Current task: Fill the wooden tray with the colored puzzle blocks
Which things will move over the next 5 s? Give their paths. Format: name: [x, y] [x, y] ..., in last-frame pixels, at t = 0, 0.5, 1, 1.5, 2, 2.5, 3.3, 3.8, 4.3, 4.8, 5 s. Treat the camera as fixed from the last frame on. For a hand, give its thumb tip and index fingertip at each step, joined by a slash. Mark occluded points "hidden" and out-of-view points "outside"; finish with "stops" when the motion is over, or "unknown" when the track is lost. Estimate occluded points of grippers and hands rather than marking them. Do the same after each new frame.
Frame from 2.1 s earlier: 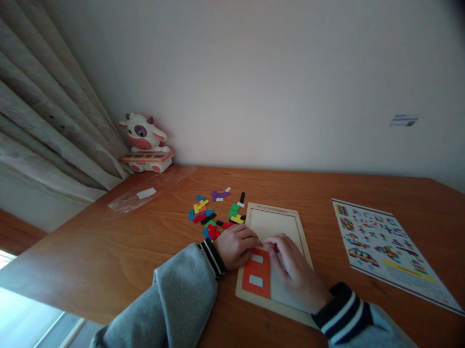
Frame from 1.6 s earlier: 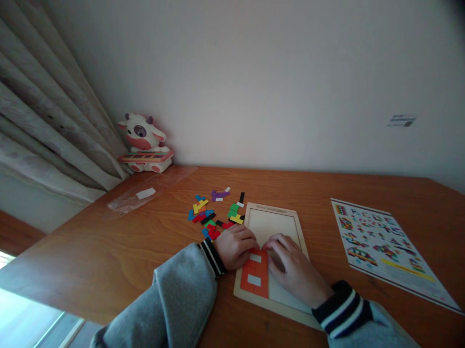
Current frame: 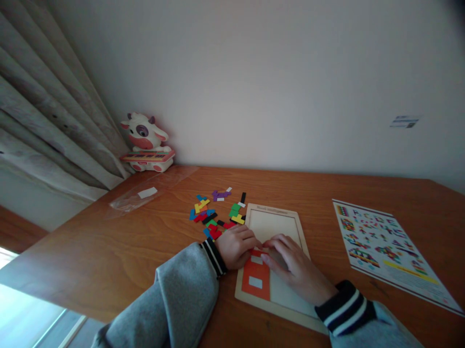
green puzzle block: [234, 213] [230, 215] [227, 217] hidden hidden hidden [270, 240] [264, 243] [274, 239] stops
green puzzle block: [236, 207] [236, 207] [233, 211] [232, 211] [233, 213] [244, 220] [271, 238] [261, 240] [276, 236] stops
left hand: [248, 250]/[261, 249] [241, 224]/[245, 213] [230, 220]/[233, 210] [233, 215]/[232, 205] [235, 215]/[236, 213] [234, 214]/[237, 212] [263, 242]/[264, 236] [265, 249]/[266, 237] [242, 258]/[245, 241] [229, 261]/[236, 247] [232, 255]/[235, 245]
right hand: [266, 256]/[263, 251] [269, 251]/[266, 247] [270, 248]/[268, 251] [270, 248]/[267, 250] [269, 249]/[266, 250] [271, 249]/[267, 250] [275, 243]/[272, 241] [272, 248]/[267, 244] [277, 242]/[275, 241] stops

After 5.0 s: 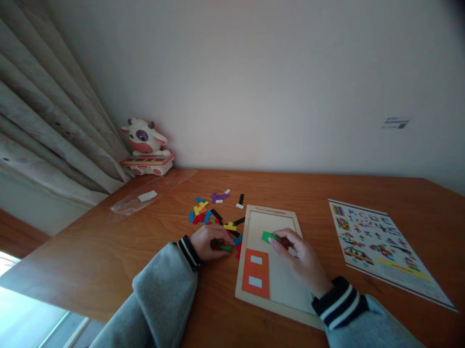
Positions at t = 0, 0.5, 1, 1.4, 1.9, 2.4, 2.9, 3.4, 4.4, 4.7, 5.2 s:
green puzzle block: [269, 238] [269, 240] [270, 236] [270, 229] [272, 225] [269, 238] [272, 241] [271, 244] [266, 242] [265, 244] [265, 246]
green puzzle block: [271, 235] [271, 237] [272, 233] [272, 226] [274, 222] [273, 235] [276, 236] [274, 239] [268, 236] [267, 237] [266, 240]
green puzzle block: [225, 248] [212, 235] [211, 235] [245, 226] [255, 222] [251, 228] stops
green puzzle block: hidden [215, 239] [215, 238] [243, 228] [259, 226] [256, 232] [257, 236] [253, 236] [255, 236] [256, 237] [254, 240]
left hand: [230, 256]/[233, 246] [215, 247]/[217, 233] [220, 244]/[216, 235] [253, 230]/[252, 226] [258, 227]/[255, 222] [255, 233]/[254, 229] [259, 236]/[257, 231] [255, 235]/[254, 229] [256, 234]/[256, 230] [255, 232]/[258, 230] [248, 237]/[255, 240]
right hand: [273, 241]/[272, 240] [273, 242]/[271, 243] [275, 239]/[273, 238] [272, 230]/[270, 226] [278, 223]/[274, 220] [273, 237]/[268, 234] [275, 239]/[271, 237] [273, 240]/[269, 238] [268, 234]/[264, 235] stops

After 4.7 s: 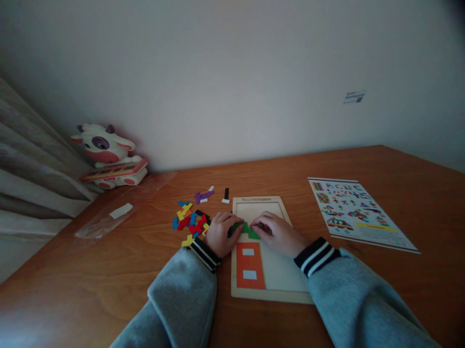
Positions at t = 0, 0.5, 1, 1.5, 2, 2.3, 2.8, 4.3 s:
left hand: [242, 226]/[245, 223] [236, 232]/[244, 233] [236, 232]/[241, 239] [231, 223]/[241, 222] [238, 224]/[244, 219] [237, 230]/[248, 221] [234, 232]/[247, 229] [193, 213]/[187, 205]
right hand: [254, 227]/[251, 229] [254, 225]/[252, 228] [253, 226]/[252, 228] [255, 220]/[251, 218] [253, 221]/[249, 221] [255, 219]/[250, 219] [251, 222]/[253, 221] [252, 223]/[251, 225]

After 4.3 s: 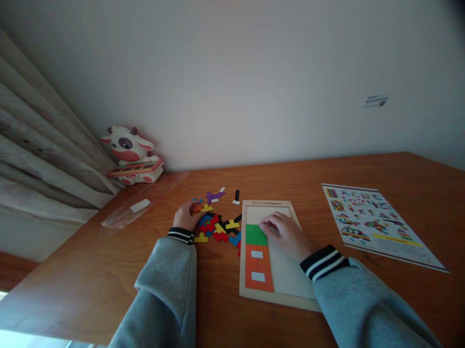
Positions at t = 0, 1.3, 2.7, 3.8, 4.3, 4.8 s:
orange U-shaped block: [197, 208] [252, 227] [244, 223] [248, 234] [247, 237] [270, 241]
yellow T-shaped block: hidden [258, 227] [258, 219] [255, 227] [253, 235] [268, 211]
left hand: [205, 211]/[199, 203] [248, 232]/[249, 226] [243, 226]/[248, 221] [255, 241]/[245, 246] [255, 241]/[247, 246] [248, 232]/[250, 224]
right hand: [262, 226]/[262, 227] [257, 236]/[254, 226] [264, 223]/[258, 221] [260, 231]/[256, 225] [256, 237]/[253, 230] [271, 214]/[269, 210]

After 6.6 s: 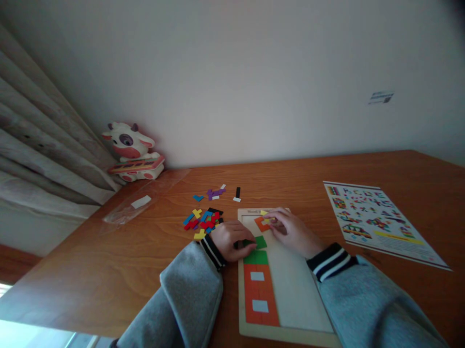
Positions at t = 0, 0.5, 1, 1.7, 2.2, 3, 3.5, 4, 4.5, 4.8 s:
green puzzle block: [262, 259] [262, 259] [263, 260] [261, 245] [261, 245] [253, 220] stops
green puzzle block: [260, 243] [261, 248] [260, 247] [261, 233] [257, 230] [253, 212] stops
green puzzle block: [247, 243] [249, 248] [248, 246] hidden hidden [243, 212] stops
green puzzle block: [250, 259] [250, 259] [252, 261] hidden hidden hidden [244, 221] stops
orange U-shaped block: [262, 224] [259, 227] [261, 224] [272, 221] [272, 215] [267, 217] [249, 239] [246, 246] stops
yellow T-shaped block: [266, 216] [261, 219] [262, 218] [274, 214] [273, 210] [269, 211] [251, 231] [247, 232] [248, 231] [245, 235]
left hand: [255, 248]/[257, 245] [258, 254]/[264, 245] [262, 254]/[265, 246] [260, 251]/[261, 243] [257, 245]/[260, 236] [250, 237]/[253, 226] [238, 220]/[246, 215] [237, 220]/[245, 217] [241, 240]/[248, 221] [239, 231]/[249, 221]
right hand: [273, 226]/[264, 220] [265, 230]/[261, 223] [263, 229]/[261, 222] [277, 226]/[271, 217] [275, 218]/[272, 214] [271, 221]/[268, 215] [255, 239]/[250, 236] [253, 237]/[249, 236] [255, 231]/[254, 228] [249, 233]/[248, 231]

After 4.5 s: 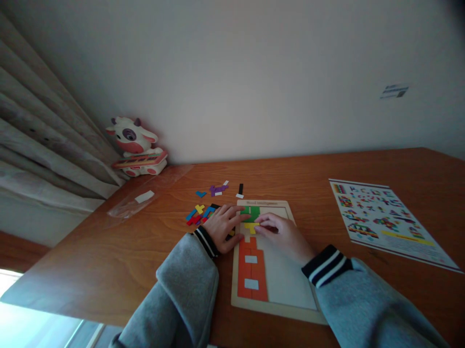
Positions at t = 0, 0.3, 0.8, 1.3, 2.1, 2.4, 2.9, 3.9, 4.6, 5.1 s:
green puzzle block: [255, 216] [255, 216] [255, 216] [255, 216] [252, 219] [253, 218] [253, 215] [265, 213] stops
green puzzle block: [255, 209] [255, 209] [255, 209] [255, 209] [254, 209] [254, 209] [253, 209] [265, 204] stops
green puzzle block: [246, 209] [246, 209] [246, 209] [246, 209] [246, 209] [246, 209] [245, 209] [257, 203] stops
green puzzle block: [246, 217] [246, 217] [246, 217] [246, 217] [247, 219] [246, 218] [246, 217] [256, 211] stops
red puzzle block: hidden hidden hidden hidden hidden hidden hidden [209, 216] [218, 214] [227, 206]
left hand: [243, 236]/[251, 218] [241, 227]/[252, 217] [243, 226]/[251, 218] [244, 230]/[251, 219] [243, 225]/[249, 219] [243, 225]/[248, 217] [241, 225]/[248, 217] [217, 220]/[221, 211] [221, 219]/[219, 204] [230, 213]/[228, 207]
right hand: [258, 227]/[257, 224] [252, 229]/[251, 227] [252, 233]/[250, 233] [265, 219]/[258, 214] [262, 226]/[253, 213] [264, 223]/[253, 215] [261, 228]/[250, 219] [277, 216]/[271, 210] [275, 216]/[268, 211] [271, 216]/[267, 212]

